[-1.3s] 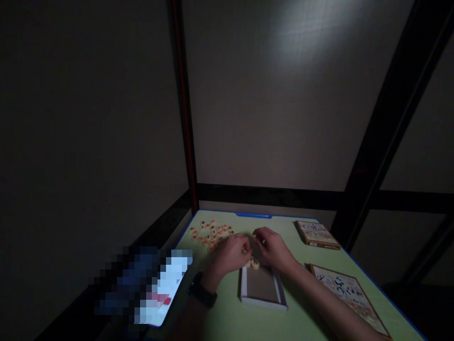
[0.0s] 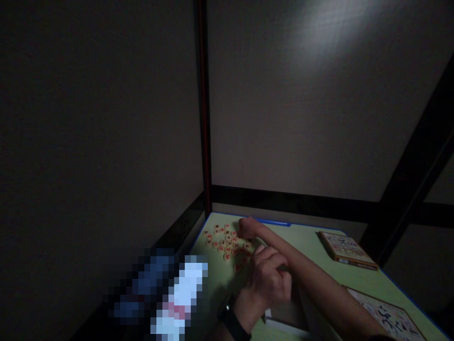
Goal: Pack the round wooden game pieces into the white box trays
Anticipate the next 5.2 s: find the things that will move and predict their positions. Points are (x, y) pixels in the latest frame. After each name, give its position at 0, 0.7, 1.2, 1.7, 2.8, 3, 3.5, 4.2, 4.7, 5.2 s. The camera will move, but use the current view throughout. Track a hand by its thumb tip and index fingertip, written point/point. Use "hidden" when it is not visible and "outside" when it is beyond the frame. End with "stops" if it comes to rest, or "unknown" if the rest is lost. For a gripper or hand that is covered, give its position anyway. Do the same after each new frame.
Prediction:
round wooden piece with black character: hidden (209, 228) (206, 226) (275, 273) (270, 285) (272, 284) (267, 286) stops
left hand: (282, 270)/(288, 274) (294, 297)/(287, 304) (286, 284)/(284, 295) (260, 241)/(264, 256) (261, 258)/(263, 273) (261, 259)/(263, 273) (262, 258)/(264, 273) (272, 293)/(271, 278) (272, 290)/(272, 278) (233, 244)/(229, 246)
right hand: (242, 237)/(240, 234) (211, 233)/(208, 230) (207, 228)/(207, 229) (279, 277)/(275, 277) (273, 293)/(264, 281) (278, 294)/(269, 283) (271, 294)/(264, 284) (285, 287)/(275, 274) (286, 287)/(277, 278) (293, 284)/(277, 270)

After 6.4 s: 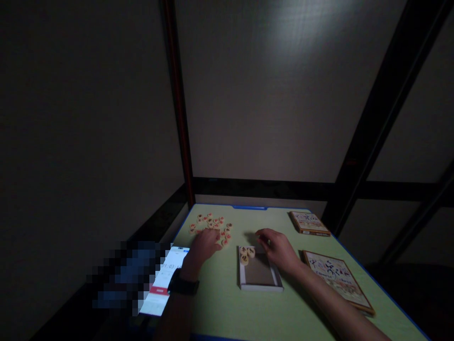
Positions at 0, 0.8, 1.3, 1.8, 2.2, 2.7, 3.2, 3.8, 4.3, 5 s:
left hand: (217, 247)/(218, 243) (216, 256)/(215, 253) (223, 251)/(222, 250) (227, 254)/(225, 253) (228, 253)/(229, 248) stops
right hand: (260, 240)/(255, 239) (233, 239)/(229, 236) (235, 232)/(228, 232) (222, 228)/(220, 230) (217, 229)/(215, 227) (208, 232)/(203, 233) (207, 228)/(202, 229) (223, 227)/(220, 225) (219, 233)/(220, 230) (207, 218)/(203, 213)

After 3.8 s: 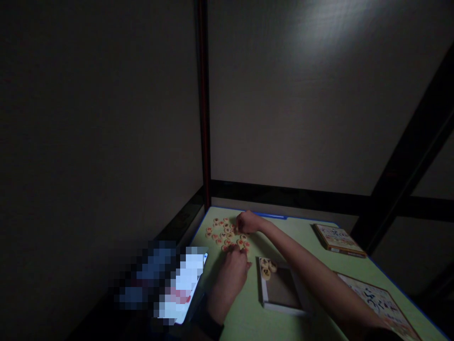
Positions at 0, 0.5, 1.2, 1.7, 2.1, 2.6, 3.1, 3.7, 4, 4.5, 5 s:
round wooden piece with black character: hidden hidden hidden (215, 218) (241, 216) (294, 237) (295, 256) (291, 255) (292, 260) stops
round wooden piece with black character: hidden hidden hidden hidden hidden (282, 236) (285, 252) (286, 254) hidden hidden hidden
left hand: (247, 264)/(246, 258) (246, 264)/(246, 256) (243, 263)/(245, 258) (244, 265)/(247, 255) (238, 242)/(244, 234) (285, 233)/(280, 231) (285, 236)/(280, 249) (290, 243)/(284, 249) (294, 251)/(285, 260) (296, 253)/(285, 260) (298, 262)/(291, 260)
right hand: (240, 234)/(237, 231) (236, 240)/(236, 236) (224, 222)/(219, 217) (218, 225)/(215, 222) (241, 219)/(236, 215) (292, 242)/(289, 233) (284, 256)/(279, 246) (284, 261)/(290, 252) (283, 267)/(290, 258) (280, 265)/(290, 263) (283, 261)/(294, 265)

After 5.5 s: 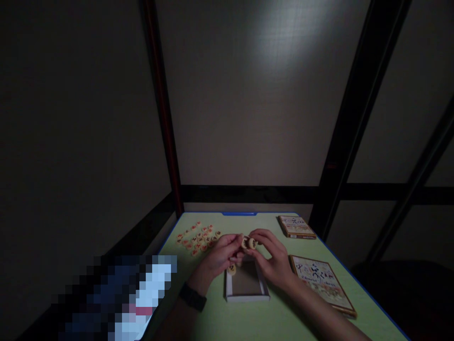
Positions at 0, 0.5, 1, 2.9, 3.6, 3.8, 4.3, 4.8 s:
round wooden piece with black character: (252, 243) (249, 245) (240, 269) stops
round wooden piece with black character: (245, 242) (245, 247) (240, 271) (240, 272) (240, 272) (240, 272) hidden hidden
left hand: (245, 238)/(246, 246) (242, 232)/(241, 238) (229, 259)/(233, 252) (194, 237)/(197, 232) unknown
right hand: (251, 248)/(249, 241) (247, 252)/(244, 245) (245, 277)/(241, 272) (248, 256)/(249, 261) stops

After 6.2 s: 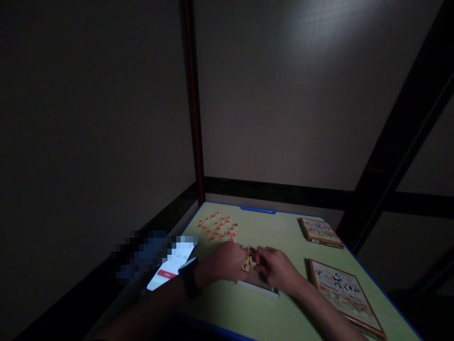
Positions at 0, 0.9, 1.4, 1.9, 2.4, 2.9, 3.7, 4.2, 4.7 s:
round wooden piece with black character: hidden hidden (227, 223) (247, 230) (250, 236) (253, 234) (254, 269) hidden hidden
round wooden game piece: hidden hidden hidden hidden hidden hidden (242, 237) (246, 243) (252, 251)
left hand: (244, 271)/(244, 266) (215, 227)/(218, 229) (215, 228)/(219, 229) (221, 231)/(222, 231) (223, 231)/(222, 230) (222, 230)/(223, 229) (242, 240)/(244, 236) (257, 255)/(249, 245) (254, 256)/(251, 244)
right hand: (263, 269)/(258, 266) (237, 229)/(227, 229) (233, 227)/(225, 228) (251, 233)/(243, 230) (252, 239)/(246, 234) (256, 237)/(249, 234) (258, 276)/(252, 269) (251, 253)/(247, 243) (254, 257)/(250, 249)

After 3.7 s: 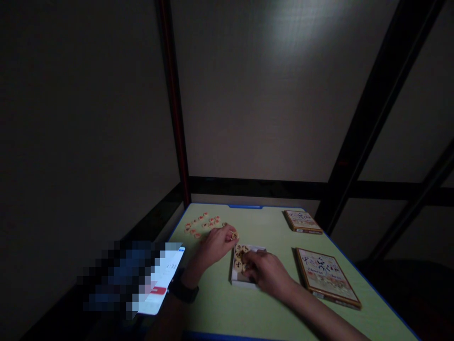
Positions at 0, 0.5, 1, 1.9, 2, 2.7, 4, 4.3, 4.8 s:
round wooden game piece: (233, 236) (239, 242) (245, 250) (247, 265) (246, 265) (247, 266) (247, 266) hidden hidden
round wooden piece with black character: hidden hidden hidden hidden hidden hidden (230, 242) (239, 259) (239, 272)
round wooden piece with black character: (224, 224) (224, 224) (224, 224) (224, 224) (224, 224) (222, 218) hidden (238, 234) (238, 234)
left hand: (234, 239)/(235, 235) (251, 253)/(241, 244) (248, 255)/(243, 242) (211, 213)/(211, 216) (208, 218)/(209, 222) (201, 226)/(203, 226) (233, 252)/(234, 242) (238, 273)/(242, 257) (236, 233)/(226, 239)
right hand: (251, 273)/(245, 267) (244, 252)/(240, 242) (248, 255)/(243, 248) (250, 271)/(239, 263) (250, 271)/(239, 262) (225, 225)/(225, 226) (237, 247)/(228, 237) (237, 267)/(233, 266) (236, 283)/(234, 274)

